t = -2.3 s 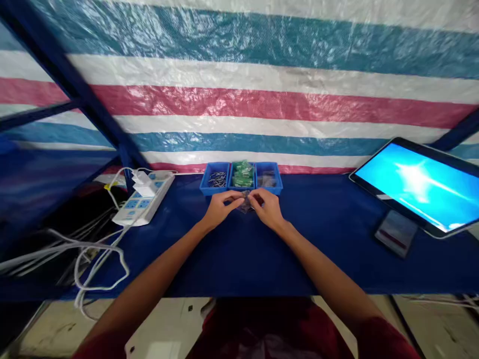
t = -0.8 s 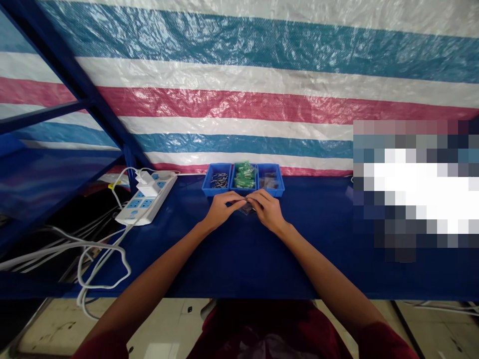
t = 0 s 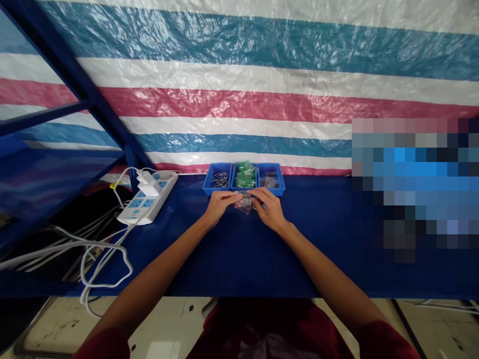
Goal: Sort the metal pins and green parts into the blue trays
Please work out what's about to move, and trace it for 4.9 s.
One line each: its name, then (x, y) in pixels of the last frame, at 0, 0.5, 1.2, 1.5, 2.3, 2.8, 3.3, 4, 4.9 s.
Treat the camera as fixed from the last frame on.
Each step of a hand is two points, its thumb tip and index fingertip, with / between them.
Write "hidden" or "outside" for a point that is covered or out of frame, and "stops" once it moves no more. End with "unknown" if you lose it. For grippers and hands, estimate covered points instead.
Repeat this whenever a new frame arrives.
left hand: (243, 195)/(242, 202) (244, 198)/(245, 198) (245, 199)/(246, 201) (248, 202)/(247, 199) (236, 192)/(239, 191) (239, 194)/(242, 195) (241, 196)/(244, 193) (241, 195)/(242, 196) (241, 194)/(241, 202)
right hand: (254, 198)/(245, 193) (251, 199)/(250, 200) (251, 198)/(248, 202) (252, 196)/(250, 200) (259, 208)/(258, 205) (257, 211)/(257, 209) (250, 202)/(248, 202) (251, 197)/(250, 196) (252, 196)/(250, 198)

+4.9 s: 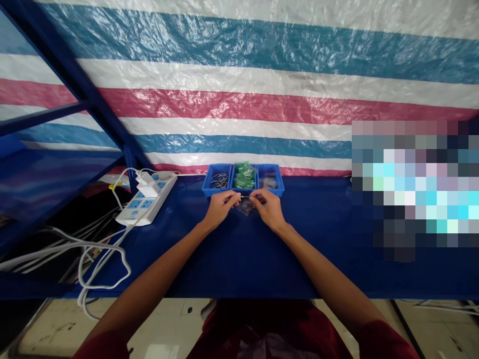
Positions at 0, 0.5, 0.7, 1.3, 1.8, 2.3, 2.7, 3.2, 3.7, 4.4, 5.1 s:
left hand: (240, 195)/(240, 203) (242, 197)/(242, 198) (241, 196)/(241, 201) (243, 198)/(242, 194) (240, 194)/(241, 193) (244, 200)/(243, 198) (242, 198)/(242, 194) (240, 195)/(241, 198) (241, 196)/(241, 198) (243, 198)/(241, 196) (240, 191)/(240, 192)

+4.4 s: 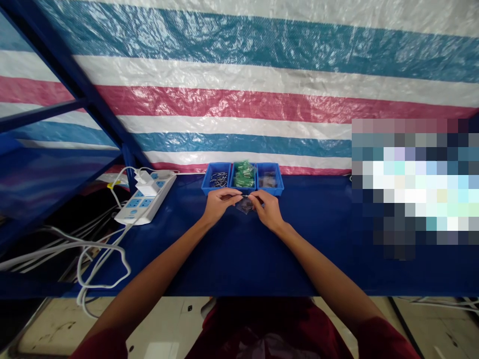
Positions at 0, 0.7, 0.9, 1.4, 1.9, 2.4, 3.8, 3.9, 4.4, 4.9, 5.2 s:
left hand: (243, 197)/(241, 195) (239, 190)/(240, 191) (241, 195)/(246, 194) (240, 195)/(240, 191) (238, 193)/(237, 201) (242, 195)/(241, 195) (245, 202)/(246, 198) (243, 198)/(243, 195) (243, 197)/(243, 192) (219, 179)/(218, 176) (229, 188)/(231, 186)
right hand: (250, 196)/(247, 201) (255, 193)/(249, 198) (259, 191)/(252, 195) (247, 200)/(245, 203) (247, 199)/(246, 198) (251, 196)/(249, 201) (257, 192)/(252, 196) (254, 194)/(250, 197) (249, 198)/(247, 201) (259, 191)/(254, 193) (257, 199)/(255, 198)

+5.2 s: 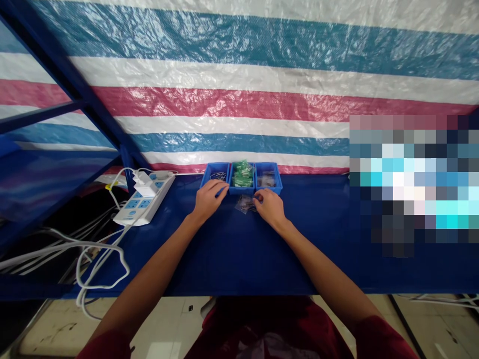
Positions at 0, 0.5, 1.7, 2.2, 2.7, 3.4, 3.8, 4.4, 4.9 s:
left hand: (228, 188)/(230, 186) (237, 199)/(240, 199) (241, 196)/(240, 198) (240, 196)/(242, 194) (242, 200)/(242, 201) (243, 201)/(243, 199) (241, 198)/(240, 190) (241, 199)/(240, 204) (241, 197)/(242, 190)
right hand: (255, 199)/(254, 198) (253, 205)/(257, 203) (254, 194)/(248, 189) (250, 197)/(247, 198) (251, 197)/(243, 193) (250, 198)/(247, 199) (252, 199)/(242, 192) (256, 198)/(243, 189) (251, 197)/(246, 197)

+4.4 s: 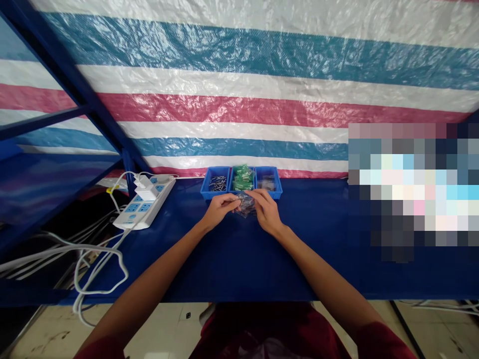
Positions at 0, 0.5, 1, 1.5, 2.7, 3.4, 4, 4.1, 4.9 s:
left hand: (242, 203)/(240, 208) (241, 201)/(243, 194) (241, 201)/(244, 193) (240, 200)/(240, 200) (211, 184)/(213, 181) (232, 193)/(235, 196) (238, 203)/(239, 206) stops
right hand: (257, 202)/(243, 193) (251, 201)/(246, 200) (251, 201)/(245, 200) (253, 201)/(244, 192) (252, 198)/(247, 200) (252, 197)/(252, 200) (253, 215)/(257, 209) (254, 216)/(256, 210) (254, 205)/(253, 206)

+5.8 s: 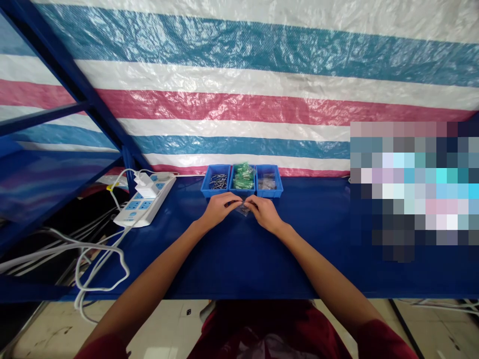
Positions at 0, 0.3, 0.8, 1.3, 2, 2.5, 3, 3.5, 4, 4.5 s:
left hand: (242, 202)/(242, 204) (243, 204)/(243, 205) (243, 205)/(243, 206) (240, 199)/(238, 202) (236, 194)/(236, 204) (239, 199)/(238, 204) (237, 195)/(235, 208) (240, 200)/(239, 201) (237, 194)/(229, 210) (240, 198)/(237, 203)

